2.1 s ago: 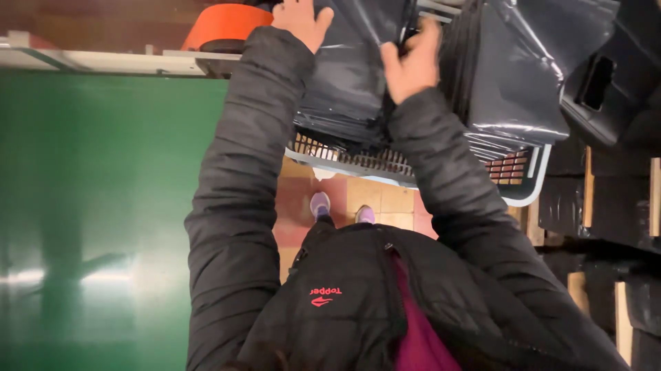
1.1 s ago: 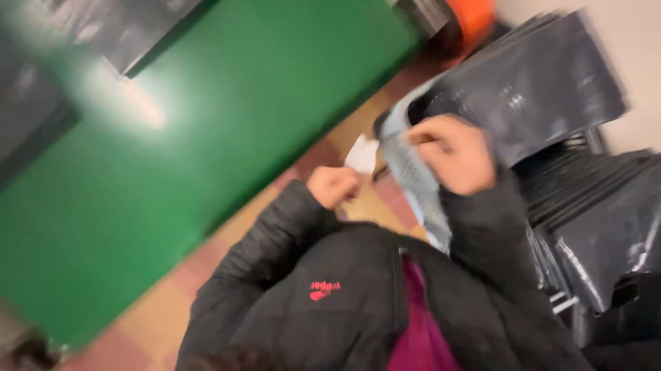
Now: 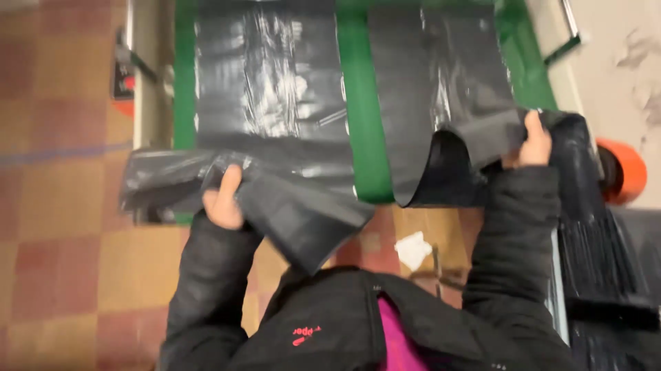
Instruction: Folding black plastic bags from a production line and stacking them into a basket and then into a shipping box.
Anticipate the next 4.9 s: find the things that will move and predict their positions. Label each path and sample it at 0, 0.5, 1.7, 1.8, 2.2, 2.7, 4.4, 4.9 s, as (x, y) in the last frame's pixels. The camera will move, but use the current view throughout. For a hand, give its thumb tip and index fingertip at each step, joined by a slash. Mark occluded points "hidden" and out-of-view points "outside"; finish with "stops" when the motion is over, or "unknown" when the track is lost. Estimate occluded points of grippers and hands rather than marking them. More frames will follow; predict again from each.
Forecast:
black plastic bag: (271, 134) (251, 52) (260, 68) (265, 76) (247, 90) (267, 96) (291, 115) (291, 115)
black plastic bag: (444, 103) (455, 94) (455, 94) (455, 94) (455, 94) (455, 94) (470, 87) (436, 95)
left hand: (235, 165)/(248, 159) (218, 90)/(194, 72) (211, 45)/(245, 57) (188, 48)/(234, 61) (170, 78)/(193, 77) (225, 170)/(221, 167) (435, 46)/(434, 35) (380, 34)/(370, 25)
right hand: (536, 111)/(521, 105) (342, 120)/(353, 117) (312, 22)/(312, 8) unknown

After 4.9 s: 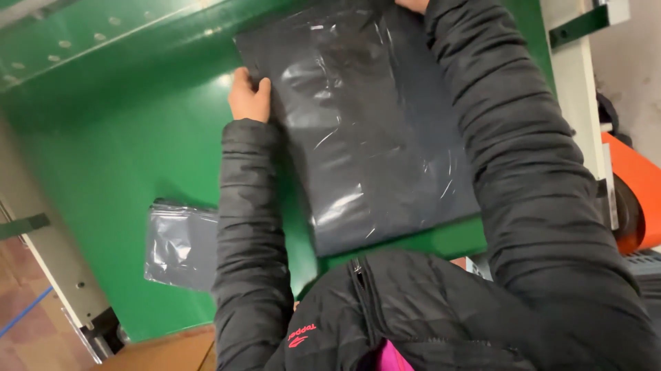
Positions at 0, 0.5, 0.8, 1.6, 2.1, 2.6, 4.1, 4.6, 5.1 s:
black plastic bag: (184, 245) (184, 245) (184, 245) (184, 245) (184, 245) (184, 245) (266, 334) outside (639, 296)
black plastic bag: (372, 129) (372, 159) (366, 179) (395, 178) (420, 166) (460, 201) hidden outside outside
left hand: (266, 80)/(249, 70) (265, 137)/(315, 120) (249, 168)/(285, 153) (370, 277)/(372, 268) (386, 163)/(377, 156) (370, 259)/(366, 253) (227, 343)/(229, 346) outside (629, 289)/(636, 270)

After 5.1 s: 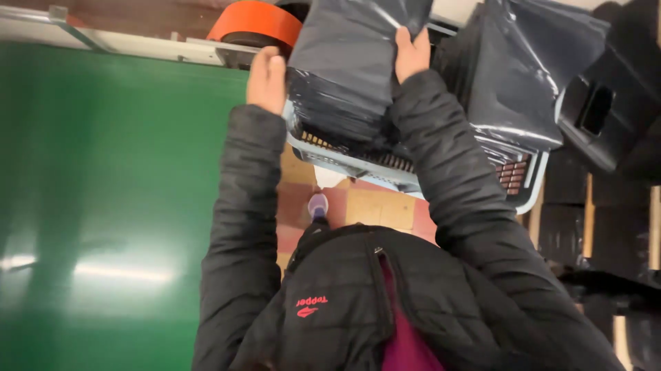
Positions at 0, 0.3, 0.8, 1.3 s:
black plastic bag: (356, 41) (361, 54) (354, 67) (354, 67)
black plastic bag: (529, 70) (529, 70) (520, 104) (516, 110)
left hand: (276, 60)/(272, 48) (297, 66)/(297, 49) (401, 133)/(410, 112) (449, 101)/(432, 111)
right hand: (403, 27)/(412, 8) (401, 49)/(427, 39) (571, 72)/(575, 70) (573, 98)/(550, 105)

